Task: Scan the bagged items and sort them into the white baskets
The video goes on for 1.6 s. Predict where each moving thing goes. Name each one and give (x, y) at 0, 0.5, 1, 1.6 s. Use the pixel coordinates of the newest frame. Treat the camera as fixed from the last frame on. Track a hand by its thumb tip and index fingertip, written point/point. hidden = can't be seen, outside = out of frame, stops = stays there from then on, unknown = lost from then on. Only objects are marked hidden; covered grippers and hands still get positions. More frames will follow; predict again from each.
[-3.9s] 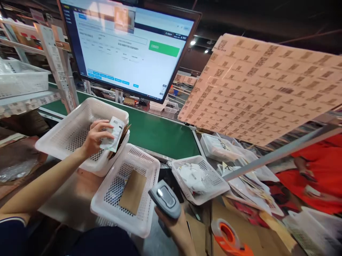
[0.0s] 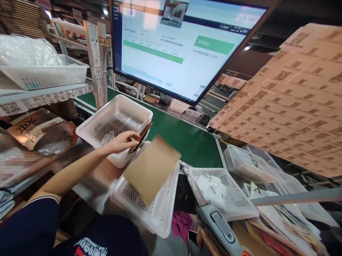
gray handheld barcode scanner: hidden (197, 221) (183, 216) (167, 211)
flat brown cardboard sheet: (151, 169) (169, 197) stops
small white labeled packet: (108, 138) (116, 144) (148, 138) (152, 195)
left hand: (136, 140)/(137, 137) (118, 140)/(121, 140) (136, 129)/(137, 126) (136, 147)/(139, 145)

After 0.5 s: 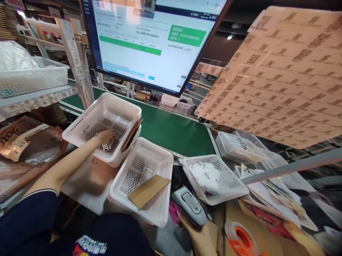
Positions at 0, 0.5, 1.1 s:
gray handheld barcode scanner: (190, 206) (176, 204) (162, 202)
small white labeled packet: (107, 145) (136, 134) (146, 189)
left hand: (109, 141)/(112, 140) (123, 127)/(124, 124) (126, 145)/(129, 142)

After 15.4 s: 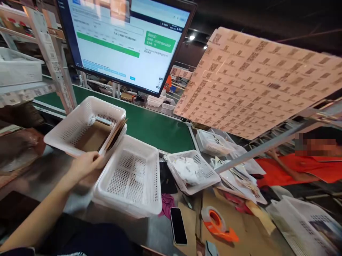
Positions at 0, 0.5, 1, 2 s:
white barcode label: hidden (102, 120) (101, 110) (133, 186)

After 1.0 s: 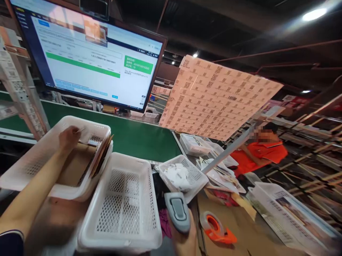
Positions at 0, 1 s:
white barcode label: (81, 132) (129, 217)
left hand: (82, 134)/(81, 132) (92, 142)/(92, 142)

